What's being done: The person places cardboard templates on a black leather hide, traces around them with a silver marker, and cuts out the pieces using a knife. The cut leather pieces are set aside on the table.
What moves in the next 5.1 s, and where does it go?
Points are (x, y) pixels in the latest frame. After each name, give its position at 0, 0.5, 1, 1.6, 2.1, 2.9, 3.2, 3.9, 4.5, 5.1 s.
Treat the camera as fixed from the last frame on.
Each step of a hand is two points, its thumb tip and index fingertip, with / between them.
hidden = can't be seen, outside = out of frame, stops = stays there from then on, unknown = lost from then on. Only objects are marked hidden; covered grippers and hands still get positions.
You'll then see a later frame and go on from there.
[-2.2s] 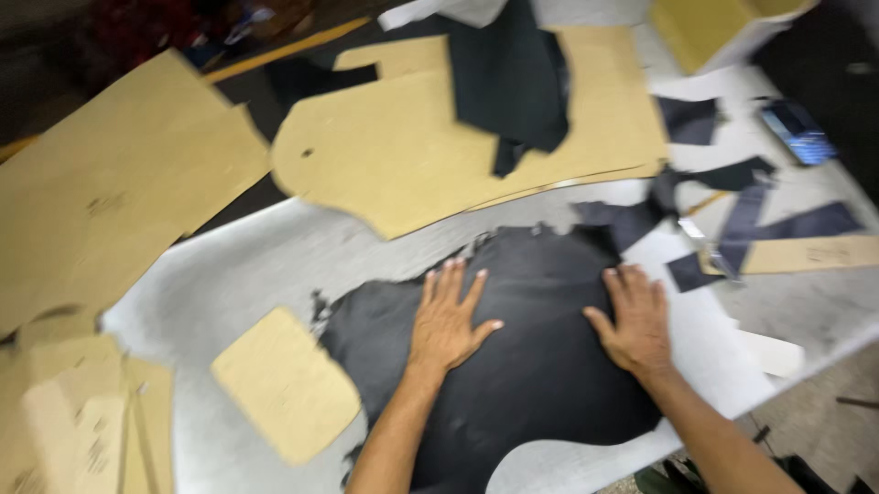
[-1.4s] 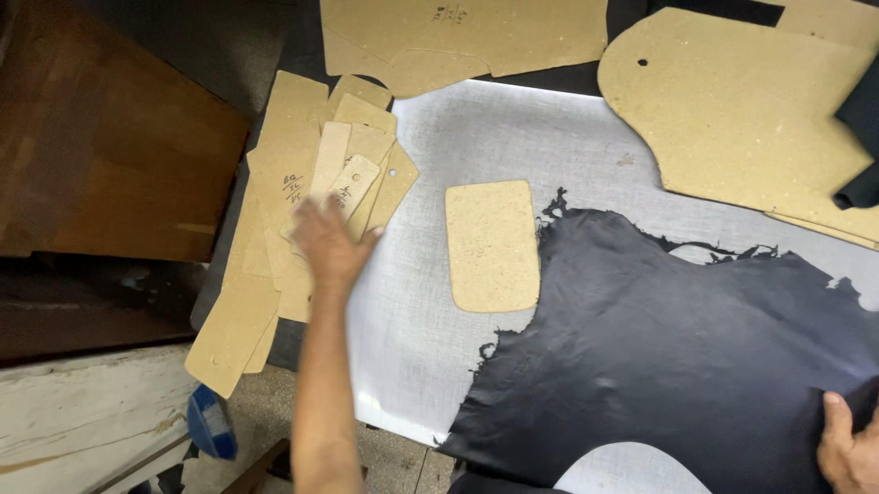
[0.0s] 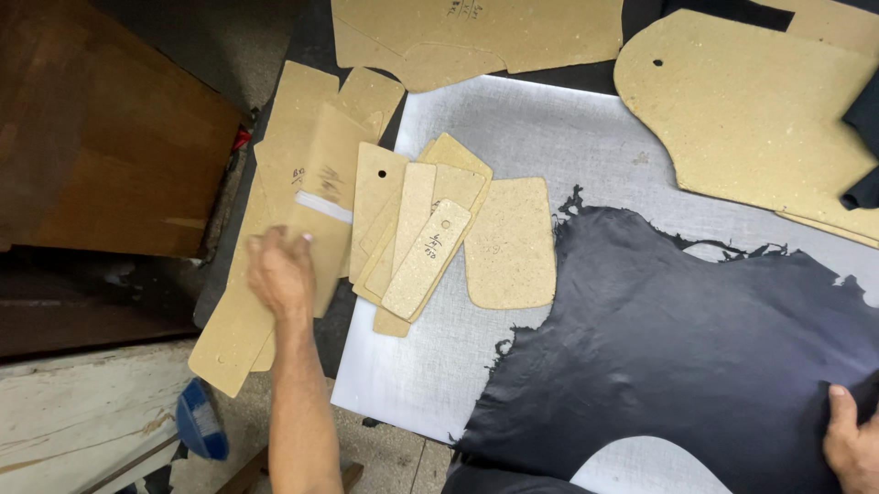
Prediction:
curved pointed cardboard template: hidden hidden hidden hidden hidden (584, 426) (861, 423) outside (677, 366) (617, 362)
taped rectangular cardboard template: (324, 206) (474, 130) stops
wide tapered cardboard template marked XL: (284, 185) (304, 196) (296, 187) (434, 207) stops
left hand: (303, 234)/(278, 226) (309, 231)/(281, 228) (267, 244)/(256, 233) unknown

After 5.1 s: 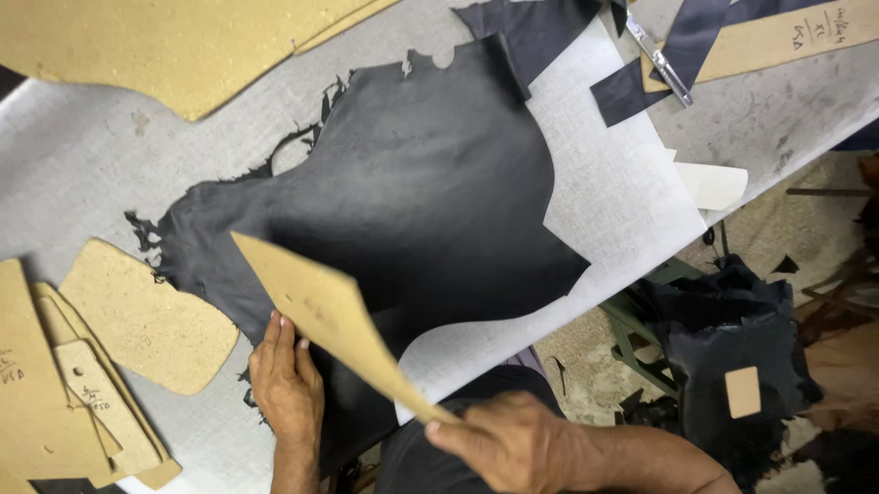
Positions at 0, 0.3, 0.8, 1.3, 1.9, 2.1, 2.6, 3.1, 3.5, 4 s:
curved pointed cardboard template: (323, 313) (310, 320) (363, 262) (371, 255) (378, 254) (498, 285) (494, 274) (512, 293) (585, 329) (572, 215)
left hand: (300, 340)/(288, 317) (294, 337)/(279, 318) (305, 330)/(286, 310) (317, 322)/(298, 301) (311, 335)/(297, 312) (453, 437)/(456, 423) (464, 425)/(466, 402) (477, 454)/(491, 429) (566, 483)/(605, 462) (528, 315)/(553, 307)
right hand: (458, 442)/(441, 415) (455, 421)/(445, 388) (486, 313)/(486, 276) (520, 305)/(519, 294) (529, 302)/(529, 293) (535, 302)/(536, 292) (531, 309)/(537, 295) (525, 323)/(531, 307) (517, 328)/(521, 308) (532, 303)/(533, 281)

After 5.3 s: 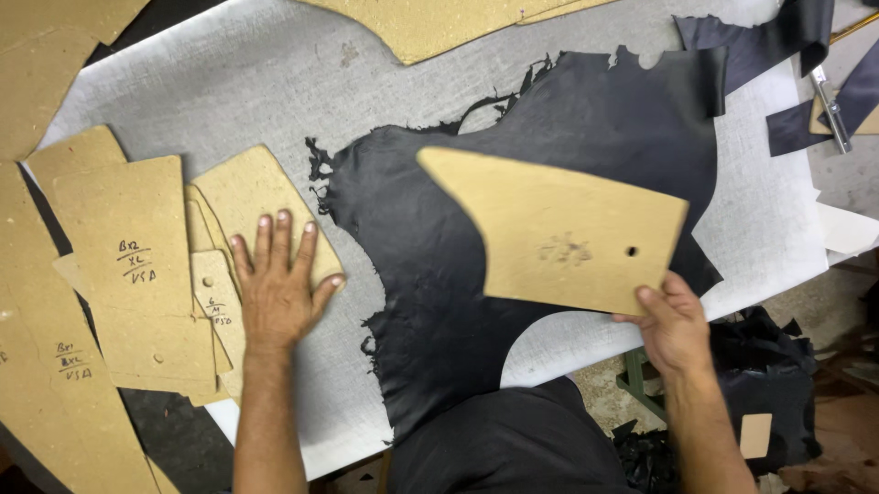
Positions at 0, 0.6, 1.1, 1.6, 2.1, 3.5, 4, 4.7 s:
curved pointed cardboard template: (566, 236) (499, 221) (479, 264) (487, 301) (490, 276) (571, 212) (550, 202) (506, 195)
black leather hide: (474, 240) (474, 240) (474, 240) (474, 240) (474, 240) (474, 240) (474, 240) (481, 269)
left hand: (346, 272)/(312, 220) (348, 254)/(313, 217) (396, 240)/(376, 202) (365, 232)/(328, 181) (334, 228)/(340, 209) (336, 285)/(335, 264) (391, 309)/(387, 288) (481, 310)/(464, 269)
right hand: (640, 285)/(633, 270) (580, 261)/(577, 242) (543, 326)/(541, 318) (547, 376)/(537, 355) (575, 298)/(570, 284) (602, 299)/(643, 267) (575, 288)/(617, 252) (543, 279)/(577, 239)

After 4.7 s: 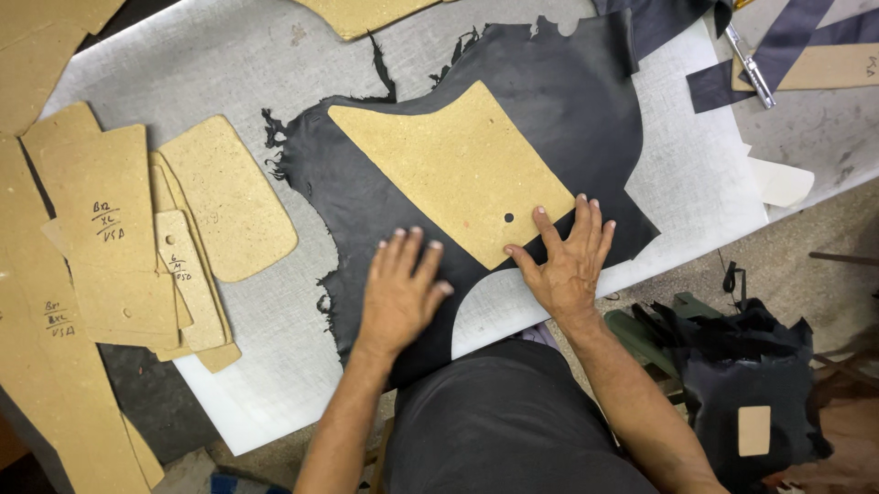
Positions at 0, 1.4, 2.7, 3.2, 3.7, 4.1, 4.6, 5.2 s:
curved pointed cardboard template: (460, 167) (434, 188) stops
black leather hide: (426, 226) (509, 143) stops
silver knife: (750, 66) (750, 66) (438, 110) (341, 98) (346, 141) (413, 110) (502, 68) (481, 125)
left hand: (444, 282)/(428, 243) (421, 242)/(355, 197) (434, 205)/(349, 158) (444, 204)/(366, 164) (447, 209)/(362, 165) (442, 222)/(356, 168) (443, 221)/(354, 172) (514, 219)/(468, 151)
right hand: (506, 253)/(536, 213) (499, 282)/(506, 253) (480, 116)/(450, 107) (362, 126)/(337, 126) (389, 148)/(355, 132) (412, 177)/(385, 148) (515, 96)/(480, 98) (495, 148)/(487, 124)

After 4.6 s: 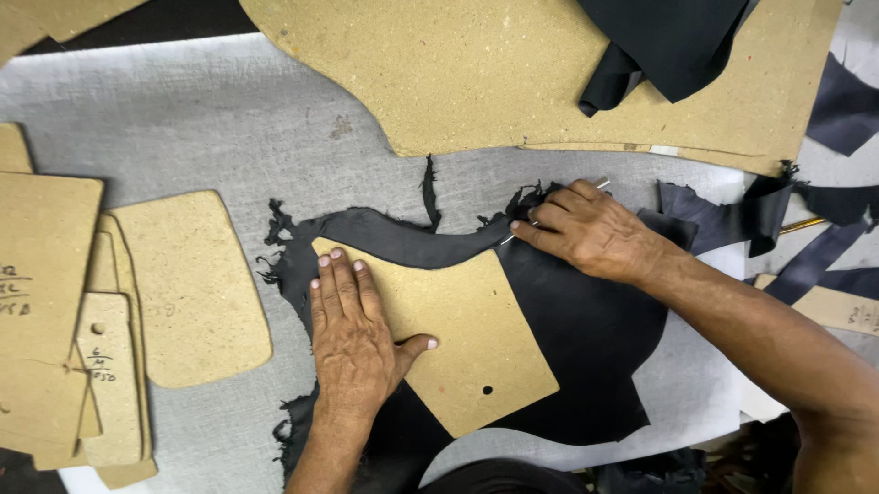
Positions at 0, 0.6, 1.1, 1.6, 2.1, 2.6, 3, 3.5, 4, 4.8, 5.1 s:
curved pointed cardboard template: (446, 329) (446, 329) (446, 329) (446, 329) (446, 329) (446, 329) (446, 329) (446, 329) (446, 329) (495, 237) outside
silver knife: (549, 213) (510, 260) (527, 321) (554, 400) (500, 397) (446, 394) (500, 411) (493, 393) (558, 377) (528, 357) (523, 348)
left hand: (440, 343)/(356, 262) (516, 362)/(489, 281) (515, 361)/(481, 271) (455, 309)/(439, 271) (419, 270)/(398, 250) (432, 253)/(413, 222) (444, 315)/(444, 292) (449, 362)/(474, 316) (440, 359)/(460, 308) (389, 204)/(368, 188) (486, 146)/(510, 109)
right hand: (550, 234)/(514, 225) (516, 283)/(514, 255) (535, 348)/(534, 321) (560, 423)/(562, 398) (326, 252)/(325, 218) (457, 424)/(451, 397) (528, 424)/(506, 410) (498, 415)/(478, 396) (582, 389)/(567, 366) (523, 354)/(545, 344) (520, 351)/(536, 353)

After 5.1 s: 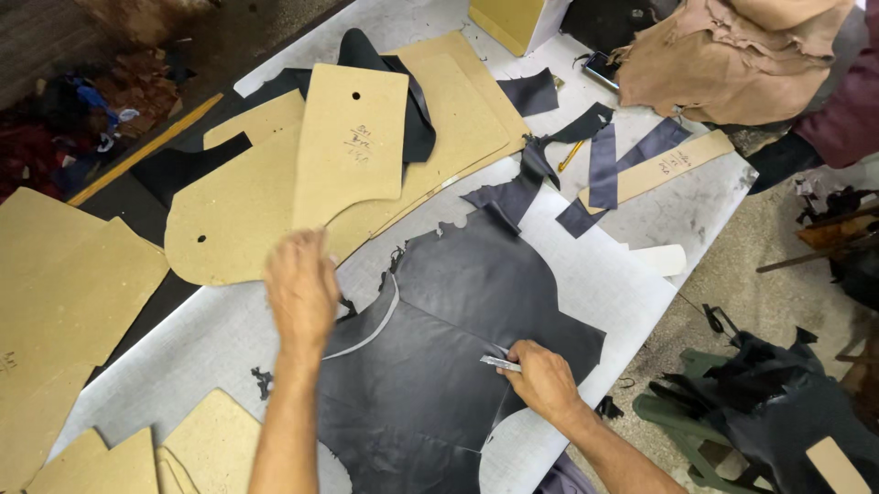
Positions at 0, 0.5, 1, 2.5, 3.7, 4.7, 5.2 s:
curved pointed cardboard template: (352, 144) (359, 178) stops
black leather hide: (439, 343) (439, 343) (439, 343) (519, 328) (468, 365) (458, 361) (449, 369)
silver knife: (503, 364) (567, 377) (481, 200) (631, 347) (565, 263) (570, 276) (567, 276)
curved black leather panel: (419, 381) (470, 382) (281, 212) (276, 239) stops
left hand: (337, 261)/(331, 237) (352, 403)/(345, 379) (327, 413)/(326, 399) outside (419, 470)/(408, 470) (483, 391)/(420, 389) (606, 333)/(555, 289)
right hand: (500, 367)/(514, 360) (551, 379)/(554, 359) (431, 218)/(423, 180) (638, 358)/(639, 343) (552, 275)/(560, 261) (557, 289)/(558, 290) (553, 286)/(550, 285)

